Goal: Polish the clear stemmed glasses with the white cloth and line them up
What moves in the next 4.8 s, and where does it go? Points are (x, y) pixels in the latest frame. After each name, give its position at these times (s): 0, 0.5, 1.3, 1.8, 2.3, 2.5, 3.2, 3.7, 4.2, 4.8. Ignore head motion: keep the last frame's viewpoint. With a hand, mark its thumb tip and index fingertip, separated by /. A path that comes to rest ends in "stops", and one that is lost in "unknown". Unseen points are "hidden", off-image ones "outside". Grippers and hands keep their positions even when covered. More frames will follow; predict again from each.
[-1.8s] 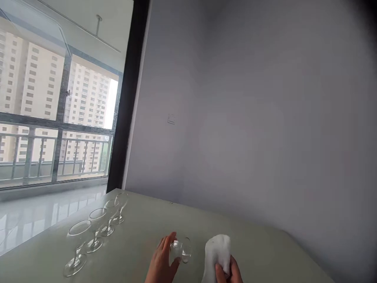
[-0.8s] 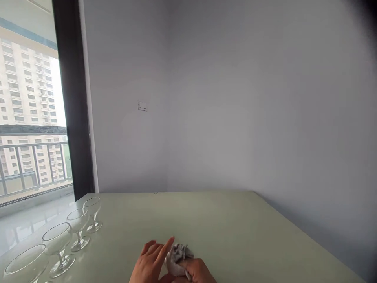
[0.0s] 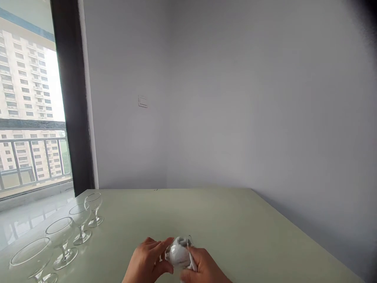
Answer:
white cloth: (181, 254) (186, 256) (188, 256) (188, 255) (186, 253) (185, 255) (196, 223) (163, 218) (158, 223) (151, 228)
small clear stemmed glass: (171, 253) (172, 251) (175, 248) (174, 246) (173, 247) (172, 247) (159, 230) (163, 245) (169, 233) (156, 223)
left hand: (174, 268)/(174, 247) (169, 255)/(167, 260) (172, 255)/(172, 249) (170, 253)/(171, 246) (172, 256)/(170, 249) (168, 254)/(169, 244) (158, 229)/(167, 236) (163, 238)/(164, 259) (161, 239)/(163, 269) (145, 231)/(159, 225)
right hand: (181, 274)/(177, 268) (186, 267)/(181, 261) (185, 265)/(184, 261) (186, 261)/(183, 257) (183, 260)/(183, 259) (182, 255)/(179, 252) (196, 222)/(192, 224) (162, 232)/(157, 225) unknown

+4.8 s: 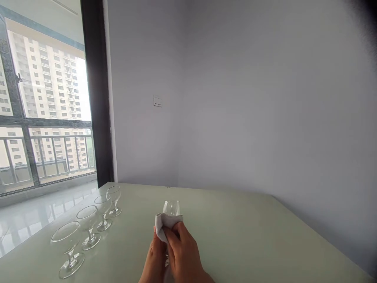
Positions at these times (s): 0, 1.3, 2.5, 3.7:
white cloth: (166, 225) (185, 243) (179, 256) (148, 257)
small clear stemmed glass: (171, 220) (149, 217) (154, 222) (221, 206)
left hand: (161, 226)/(174, 223) (154, 219)/(158, 221) (168, 226)/(167, 229) (180, 251)/(182, 248)
right hand: (170, 242)/(162, 232) (179, 225)/(177, 228) (171, 233)/(170, 240) (215, 208)/(216, 208)

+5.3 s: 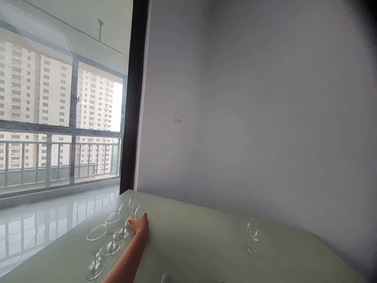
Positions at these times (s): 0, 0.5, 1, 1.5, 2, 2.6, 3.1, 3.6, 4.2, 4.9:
white cloth: (169, 278) (169, 278) (192, 279) (199, 260) outside outside outside outside (190, 246) (197, 258)
clear stemmed glass: (135, 207) (146, 208) (178, 224) (183, 246) (201, 255) (205, 263) (212, 269) outside (200, 252) (195, 247)

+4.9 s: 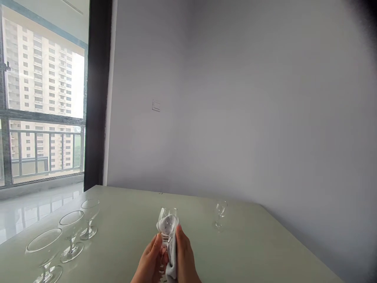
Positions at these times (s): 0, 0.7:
white cloth: (171, 244) (166, 258)
clear stemmed glass: (167, 236) (158, 241)
left hand: (163, 235)/(169, 250) (165, 237)/(167, 235)
right hand: (180, 228)/(165, 232) (160, 255)/(157, 259)

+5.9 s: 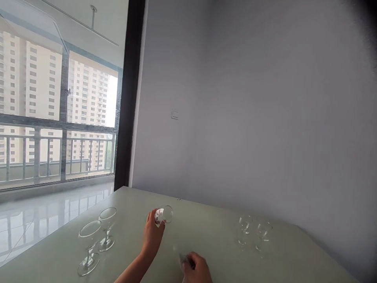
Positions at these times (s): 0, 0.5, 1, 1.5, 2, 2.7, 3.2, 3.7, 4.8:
white cloth: (181, 260) (194, 236) (192, 256) (196, 258) (200, 261) (207, 267) (208, 266) (200, 258) (196, 225)
clear stemmed glass: (163, 216) (173, 236) (184, 241) (186, 251) (186, 249) (193, 241) (193, 242) (189, 256) (179, 230)
left hand: (162, 220)/(160, 212) (175, 241)/(176, 229) (175, 245)/(185, 229) (185, 263)/(190, 239) (182, 252)/(185, 250) (184, 247)/(190, 238) (184, 249)/(188, 244) (188, 263)/(185, 264) (179, 235)/(185, 235)
right hand: (183, 259)/(186, 266) (190, 251)/(184, 240) (191, 260)/(183, 252) (198, 270)/(193, 263) (201, 272)/(196, 265) (202, 257)/(201, 250) (204, 262)/(200, 254) outside/(199, 274) (195, 227)/(195, 214)

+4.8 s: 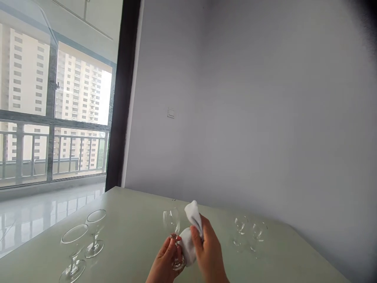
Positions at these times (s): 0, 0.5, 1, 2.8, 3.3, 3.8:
white cloth: (191, 228) (192, 220) (177, 240) (170, 253) (178, 262) hidden
clear stemmed glass: (173, 233) (184, 239) hidden (161, 226) (154, 224) (150, 221)
left hand: (173, 238)/(179, 238) (184, 251)/(191, 250) unknown
right hand: (190, 230)/(190, 216) (196, 226)/(187, 220) (195, 225)/(185, 242) (176, 260)/(166, 262) (178, 242)/(174, 246) unknown

